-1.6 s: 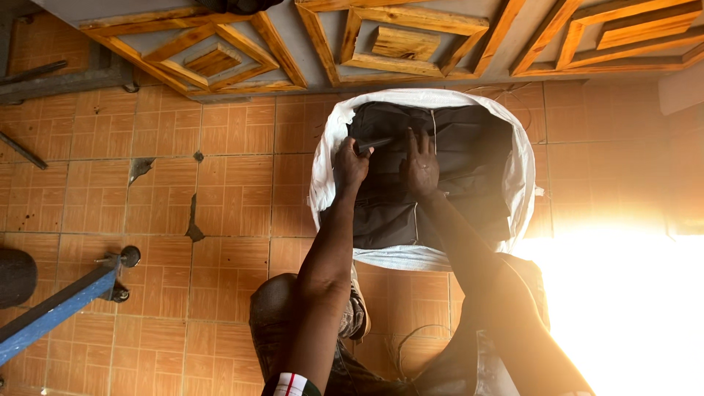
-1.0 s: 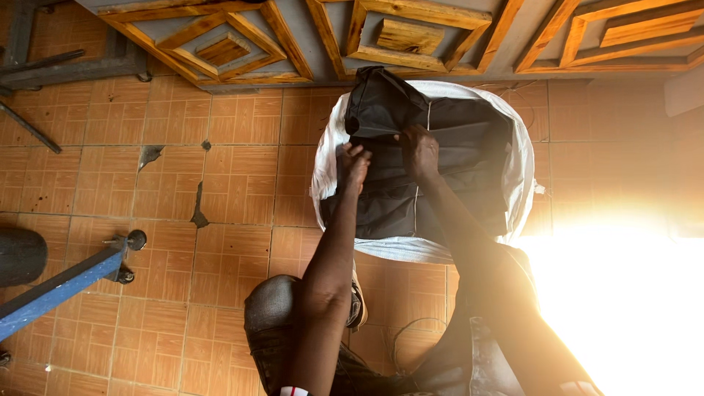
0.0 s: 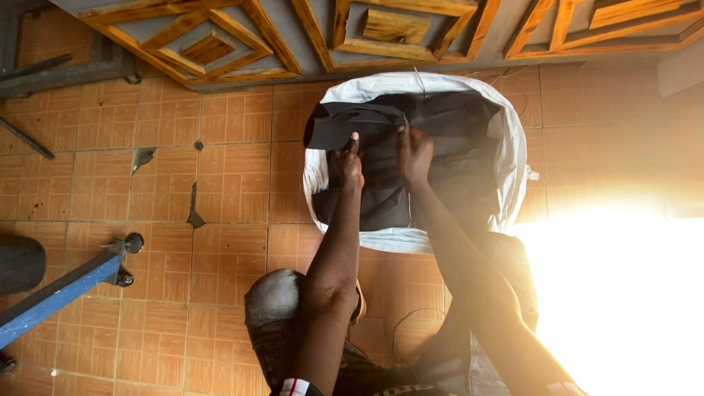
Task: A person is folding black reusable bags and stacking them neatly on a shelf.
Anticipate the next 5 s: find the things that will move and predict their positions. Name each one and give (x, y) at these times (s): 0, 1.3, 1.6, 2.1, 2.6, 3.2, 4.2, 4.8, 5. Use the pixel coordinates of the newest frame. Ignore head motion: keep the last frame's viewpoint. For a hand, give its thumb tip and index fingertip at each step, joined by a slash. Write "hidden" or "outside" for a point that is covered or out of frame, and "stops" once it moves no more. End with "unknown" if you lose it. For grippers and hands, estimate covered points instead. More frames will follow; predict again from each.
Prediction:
black reusable bag: (368, 123) (398, 143) (394, 158) (411, 155) (407, 156) (401, 156) (398, 152) (372, 122) (365, 105)
left hand: (357, 135)/(346, 130) (405, 98)/(402, 95) (446, 144)/(453, 122) (411, 138)/(413, 141) (415, 133)/(404, 140) (401, 120)/(379, 129) (360, 95)/(352, 88) (339, 49)/(324, 41) (318, 33)/(313, 26)
right hand: (405, 129)/(399, 140) (407, 144)/(443, 132) (438, 169)/(438, 180) (453, 141)/(461, 139) (436, 148)/(434, 143) (411, 142)/(434, 110) (421, 98)/(426, 93) (401, 44)/(402, 61) (385, 26)/(391, 34)

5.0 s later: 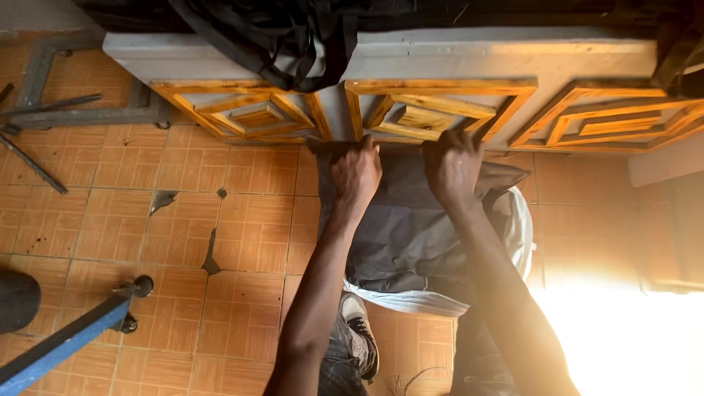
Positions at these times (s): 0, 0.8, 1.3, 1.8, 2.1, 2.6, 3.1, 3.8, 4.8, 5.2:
black reusable bag: (409, 209) (381, 44) hidden hidden outside outside outside outside outside outside
left hand: (375, 150)/(371, 143) outside unknown
right hand: (430, 150)/(435, 156) outside unknown

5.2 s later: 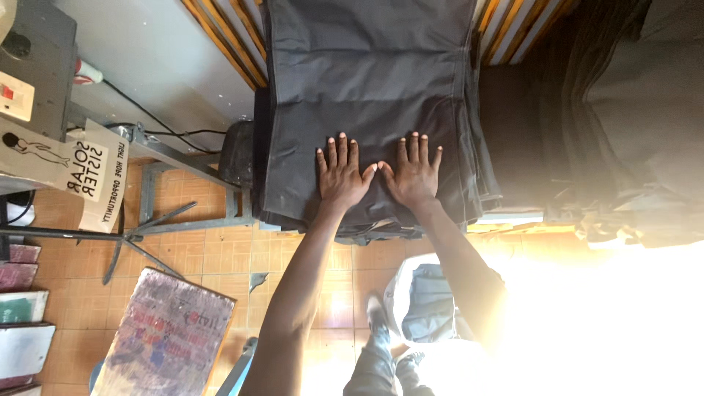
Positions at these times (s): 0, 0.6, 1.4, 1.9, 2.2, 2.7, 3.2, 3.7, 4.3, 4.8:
left hand: (377, 165)/(354, 143) (379, 165)/(354, 143) (378, 168)/(358, 145) (379, 179)/(366, 165) (400, 235)/(380, 213) (441, 337)/(438, 341) (463, 366)/(464, 362) (462, 334)/(461, 332) (455, 309)/(460, 301) (459, 307)/(460, 297)
right hand: (379, 161)/(402, 142) (392, 164)/(421, 143) (387, 171)/(415, 151) (386, 200)/(410, 176) (401, 256)/(415, 227) (439, 332)/(440, 330) (467, 360)/(466, 356) (465, 333)/(468, 333) (467, 294)/(467, 286) (464, 296)/(464, 287)

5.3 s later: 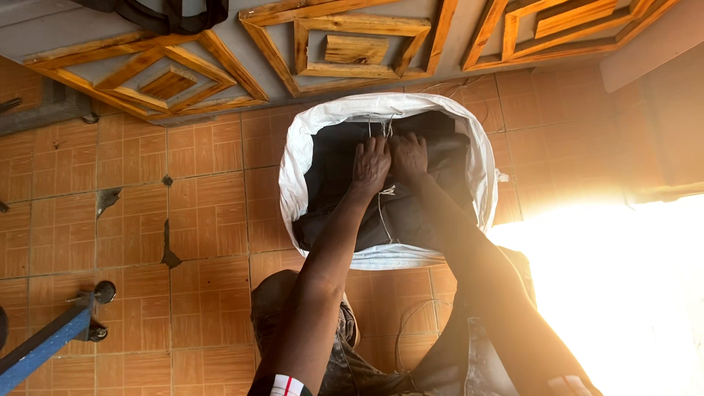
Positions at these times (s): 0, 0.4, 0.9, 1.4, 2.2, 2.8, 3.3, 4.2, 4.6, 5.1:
black reusable bag: (394, 143) (398, 144) (423, 173) (400, 179) (384, 163) (376, 184) (368, 197) (399, 170) (388, 170) (388, 199)
left hand: (381, 158)/(382, 149) (384, 154)/(384, 145) (359, 150)/(368, 127) (440, 176)/(399, 175) (385, 172)/(382, 176) (383, 170)/(388, 168) (372, 156)/(365, 154) (352, 149)/(349, 152) (345, 159)/(334, 161) (351, 133)/(359, 106)
right hand: (392, 152)/(394, 146) (391, 147)/(396, 146) (424, 156)/(427, 148) (414, 181)/(415, 186) (414, 139)/(416, 136) (416, 144)/(422, 139) (422, 155)/(431, 159) (465, 145)/(471, 151) (414, 176)/(424, 167) (419, 147)/(406, 136)

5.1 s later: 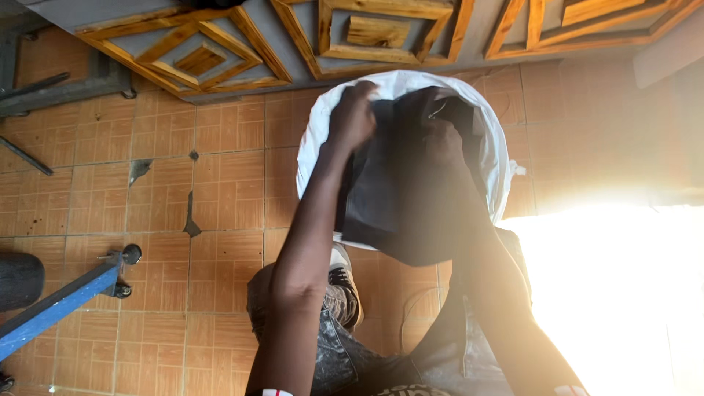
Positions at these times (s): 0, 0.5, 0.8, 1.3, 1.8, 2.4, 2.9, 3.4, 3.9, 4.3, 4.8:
black reusable bag: (398, 181) (404, 191) (404, 171) (396, 170) (397, 167) (392, 165) (390, 139) (377, 133) (392, 83) outside hidden
left hand: (366, 112)/(376, 85) (396, 145)/(384, 135) (376, 117)/(360, 129) (376, 122)/(372, 102) (380, 100)/(371, 106) (378, 106)/(375, 91) (331, 62)/(325, 80) (341, 94)/(334, 57) (322, 40)/(325, 24) outside unknown
right hand: (434, 132)/(421, 121) (409, 144)/(397, 137) (404, 182)/(404, 135) (424, 117)/(425, 117) (397, 146)/(410, 95) (421, 108)/(422, 99) (414, 121)/(444, 33) (418, 102)/(425, 45) (427, 6)/(430, 14) outside unknown

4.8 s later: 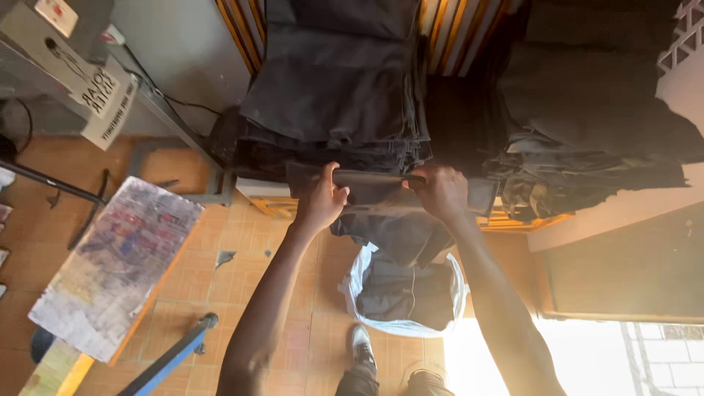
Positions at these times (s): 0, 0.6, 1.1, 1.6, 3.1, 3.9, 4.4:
black reusable bag: (391, 209) (384, 164) (355, 87) (320, 96) (340, 59) (336, 70) (337, 66)
left hand: (343, 191)/(338, 169) (350, 159)/(328, 113) (309, 63)/(296, 23) (303, 41)/(292, 4) (320, 17)/outside (306, 0)/outside outside
right hand: (407, 181)/(412, 179) (403, 125)/(404, 121) (381, 13)/(383, 14) (354, 28)/(355, 21) outside (382, 2)/outside (379, 1)/(402, 3)

